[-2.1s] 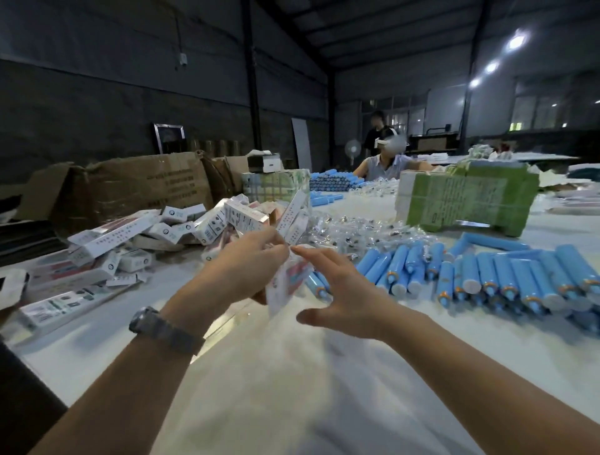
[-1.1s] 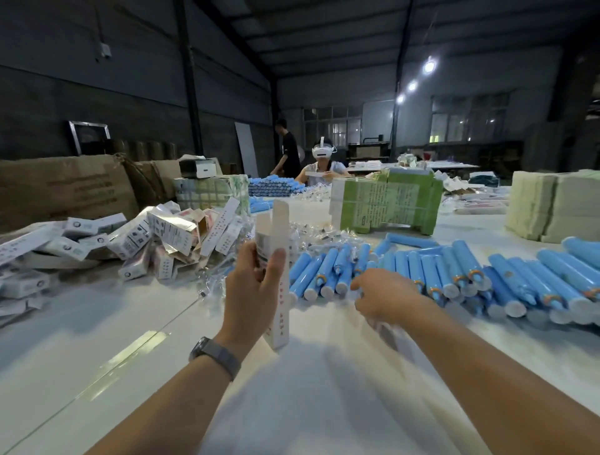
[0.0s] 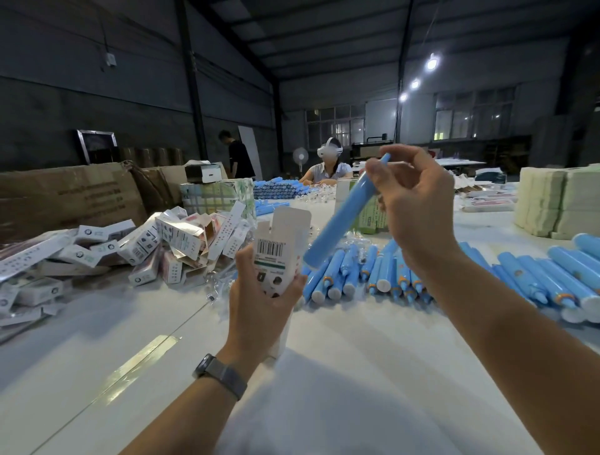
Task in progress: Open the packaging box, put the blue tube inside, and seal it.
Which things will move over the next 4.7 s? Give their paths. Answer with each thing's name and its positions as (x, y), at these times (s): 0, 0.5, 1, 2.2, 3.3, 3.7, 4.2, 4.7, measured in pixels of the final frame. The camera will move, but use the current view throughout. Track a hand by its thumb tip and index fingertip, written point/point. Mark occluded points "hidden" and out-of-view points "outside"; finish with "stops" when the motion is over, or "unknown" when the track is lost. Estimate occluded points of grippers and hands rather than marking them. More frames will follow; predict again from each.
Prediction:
white printed packaging box: (277, 280) (296, 286) (289, 269) (229, 265) (294, 283) (303, 298) (307, 302) (309, 303)
blue tube: (345, 214) (338, 204) hidden hidden hidden hidden hidden hidden
left hand: (306, 277)/(269, 253) (289, 262)/(296, 245) (287, 265)/(285, 262) (234, 254)/(221, 242) (296, 266)/(279, 259) (301, 263)/(281, 235) (299, 271)/(292, 251) (302, 272)/(293, 250)
right hand: (369, 162)/(376, 154) (361, 154)/(385, 144) (288, 233)/(294, 233) (305, 222)/(291, 221) (295, 252)/(288, 218) (302, 255)/(302, 222) (305, 257)/(306, 239) (306, 260)/(315, 237)

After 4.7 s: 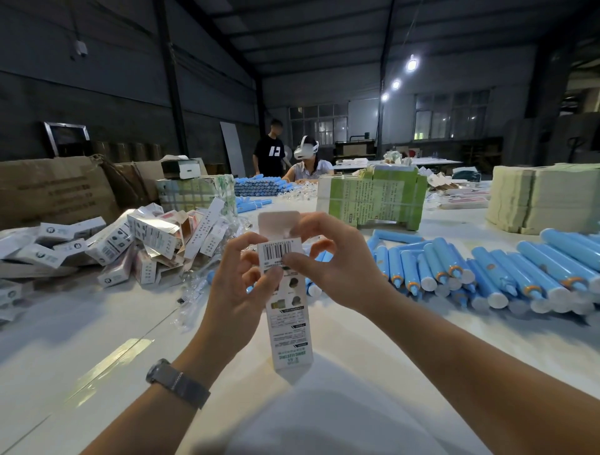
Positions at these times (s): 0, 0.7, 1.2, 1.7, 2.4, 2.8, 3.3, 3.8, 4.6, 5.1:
white printed packaging box: (286, 300) (289, 304) (288, 308) (289, 307) (291, 307) (294, 309) (296, 307) (295, 309) (291, 306) (290, 269)
left hand: (278, 269)/(269, 247) (285, 275)/(269, 244) (266, 250)/(271, 249) (271, 254)/(270, 241) (282, 264)/(273, 234) (287, 266)/(278, 236) (287, 265)/(278, 243) (284, 262)/(273, 252) (277, 258)/(267, 249) (257, 241)/(244, 235)
right hand: (283, 257)/(292, 232) (279, 248)/(280, 246) (272, 252)/(273, 249) (274, 248)/(272, 245) (275, 236)/(278, 240) (279, 240)/(277, 244) (283, 245)/(283, 248) (283, 247)/(278, 248) (292, 250)/(297, 241) (281, 275)/(283, 215)

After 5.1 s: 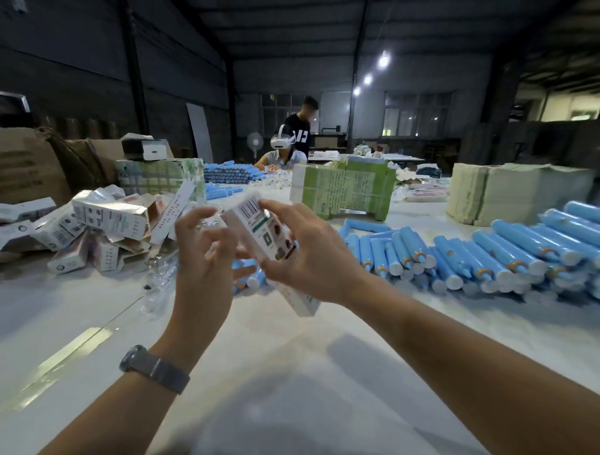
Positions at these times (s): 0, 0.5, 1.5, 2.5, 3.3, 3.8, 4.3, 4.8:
white printed packaging box: hidden hidden hidden hidden (175, 227) (258, 272) (206, 251) (206, 240)

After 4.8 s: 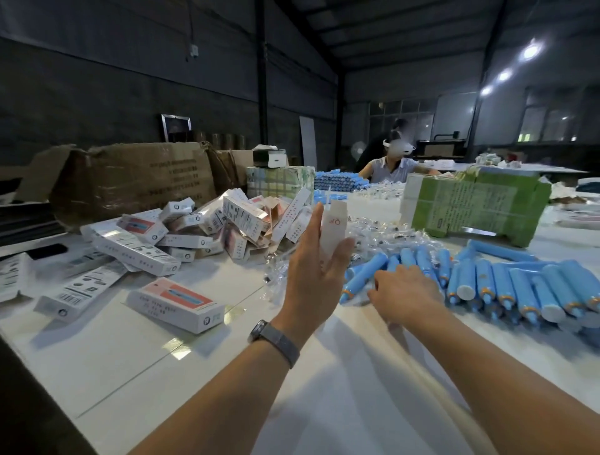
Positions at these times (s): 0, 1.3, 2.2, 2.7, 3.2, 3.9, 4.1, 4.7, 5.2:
white printed packaging box: (328, 246) (338, 254) (311, 255) (307, 247) (312, 248) (333, 264) (337, 264) stops
blue tube: (408, 260) (366, 175) hidden hidden hidden hidden hidden hidden hidden
small clear-wrapped applicator: hidden hidden hidden hidden (342, 229) (354, 200) (350, 202) (352, 197) hidden
left hand: (348, 235)/(320, 200) (345, 234)/(337, 231) (310, 226)/(299, 224) (315, 234)/(297, 224) (319, 234)/(311, 226) (336, 241)/(327, 230) (345, 240)/(332, 230) (350, 243)/(335, 234) (346, 242)/(334, 234)
right hand: (372, 284)/(379, 283) (349, 196)/(370, 149) (336, 200)/(326, 194) (343, 270)/(333, 263) (354, 219)/(349, 217) (364, 188)/(358, 184) (361, 185)/(359, 182) (372, 176)/(361, 168) (350, 209)/(346, 211)

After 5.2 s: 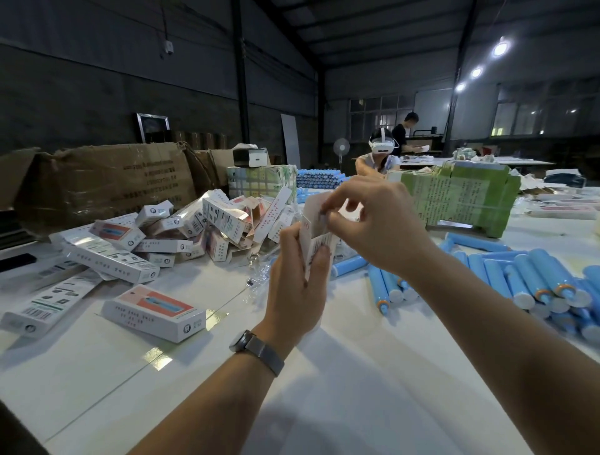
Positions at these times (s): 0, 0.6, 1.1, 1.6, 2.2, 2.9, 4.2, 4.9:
white printed packaging box: (318, 263) (323, 281) (336, 288) stops
left hand: (324, 241)/(313, 234) (323, 238)/(302, 213) (334, 241)/(331, 230) (321, 235)/(332, 229) (320, 233)/(329, 229) (324, 229)/(330, 233) (366, 283)/(337, 209) (360, 273)/(334, 228)
right hand: (327, 208)/(323, 210) (328, 238)/(328, 207) (341, 243)/(348, 219) (341, 248)/(346, 234) (346, 237)/(347, 235) (336, 234)/(334, 233) (334, 222)/(333, 225) (333, 234)/(341, 219)

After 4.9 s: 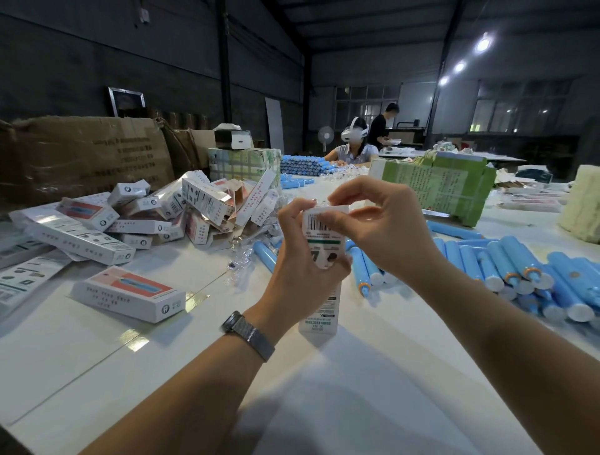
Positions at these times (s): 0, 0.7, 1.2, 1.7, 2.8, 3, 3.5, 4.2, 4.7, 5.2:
white printed packaging box: (128, 294) (128, 294) (128, 294) (128, 294) (128, 294) (128, 294) (97, 297) (211, 266) (347, 186) (363, 222)
left hand: (345, 254)/(320, 207) (345, 249)/(319, 211) (312, 220)/(310, 206) unknown
right hand: (319, 214)/(328, 199) (324, 214)/(328, 208) (305, 253)/(329, 185) unknown

